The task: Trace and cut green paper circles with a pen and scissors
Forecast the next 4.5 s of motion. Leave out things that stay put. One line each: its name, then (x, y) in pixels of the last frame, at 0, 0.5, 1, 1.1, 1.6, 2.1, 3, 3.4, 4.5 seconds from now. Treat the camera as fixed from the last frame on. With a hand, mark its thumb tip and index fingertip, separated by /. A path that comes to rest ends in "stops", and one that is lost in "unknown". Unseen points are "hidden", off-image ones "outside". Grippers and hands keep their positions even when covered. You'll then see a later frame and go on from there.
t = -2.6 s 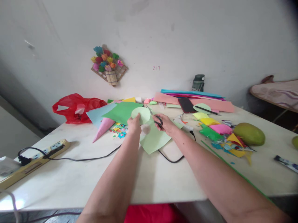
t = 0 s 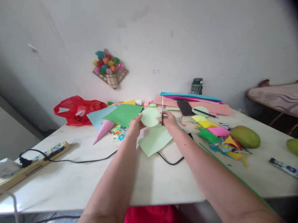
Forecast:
black-handled scissors: (162, 113) (171, 110) (173, 108) (173, 108) (170, 110) (165, 111) (165, 110) stops
light green paper circle: (150, 117) (160, 113) (163, 110) (162, 111) (157, 115) (154, 117) (154, 116) (156, 115) (152, 114)
light green paper sheet: (154, 139) (156, 134) (155, 122) (154, 121) (135, 104) (126, 111) stops
left hand: (144, 115)/(145, 117) (156, 134)/(148, 132) (150, 128)/(148, 127) (148, 124)/(147, 124) (130, 109)/(129, 109) (128, 106)/(127, 105) (139, 112)/(140, 115) unknown
right hand: (156, 116)/(162, 113) (164, 111)/(170, 109) (167, 109)/(172, 107) (167, 109)/(172, 107) (164, 112)/(169, 111) (159, 114)/(164, 112) (159, 113)/(163, 109) (159, 112)/(163, 108) (159, 110)/(163, 107)

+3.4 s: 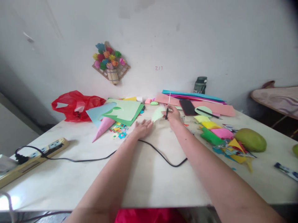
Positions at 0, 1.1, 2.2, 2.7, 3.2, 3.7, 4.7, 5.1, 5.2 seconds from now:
black-handled scissors: (168, 109) (169, 107) (159, 112) (157, 109) stops
light green paper circle: (158, 114) (155, 113) (153, 132) (155, 122) stops
right hand: (161, 111)/(166, 107) (161, 109)/(165, 106) (160, 117)/(161, 115) (157, 113)/(158, 113) (157, 119)/(157, 119) (159, 120)/(155, 120) (158, 121)/(156, 123) stops

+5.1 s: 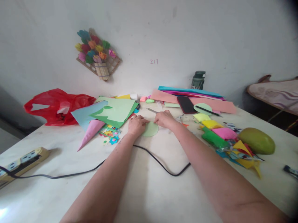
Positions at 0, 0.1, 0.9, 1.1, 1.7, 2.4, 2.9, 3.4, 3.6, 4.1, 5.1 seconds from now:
left hand: (144, 123)/(149, 122) (144, 123)/(149, 122) (151, 125)/(149, 122) (151, 125)/(148, 121) (152, 122)/(150, 119) (145, 120)/(146, 116) (145, 121)/(143, 116) (149, 124)/(144, 117) stops
right hand: (157, 121)/(155, 124) (157, 121)/(155, 124) (163, 115)/(160, 115) (168, 110)/(164, 110) (163, 110)/(163, 112) (167, 114)/(164, 115) (167, 115)/(166, 116) (168, 115)/(165, 116) (164, 118)/(162, 118) (159, 125)/(157, 123) (166, 113)/(165, 114)

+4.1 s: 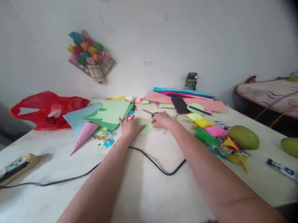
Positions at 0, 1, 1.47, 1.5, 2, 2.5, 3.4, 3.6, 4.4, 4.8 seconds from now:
light green paper circle: (196, 108) (196, 108) (196, 108) (196, 108) (196, 108) (190, 108) (144, 116) (140, 125) (140, 122) (140, 122)
black pen: (200, 110) (200, 110) (200, 110) (200, 110) (195, 108) (189, 106) (156, 118) (153, 128) (158, 119) (158, 120)
left hand: (144, 125)/(139, 119) (145, 125)/(139, 118) (142, 123)/(141, 117) (143, 124)/(141, 117) (144, 125)/(142, 120) (144, 124)/(144, 120) (136, 123)/(135, 116) (131, 129)/(129, 122) (145, 139)/(145, 130) (146, 141)/(148, 133)
right hand: (154, 125)/(152, 124) (161, 114)/(159, 115) unknown

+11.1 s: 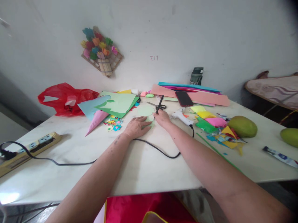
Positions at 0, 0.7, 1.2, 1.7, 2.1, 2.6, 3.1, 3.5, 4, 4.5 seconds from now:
left hand: (150, 127)/(152, 123) (151, 125)/(145, 122) (148, 128)/(149, 121) (146, 120)/(142, 117) (149, 125)/(145, 118) (149, 125)/(143, 117) unknown

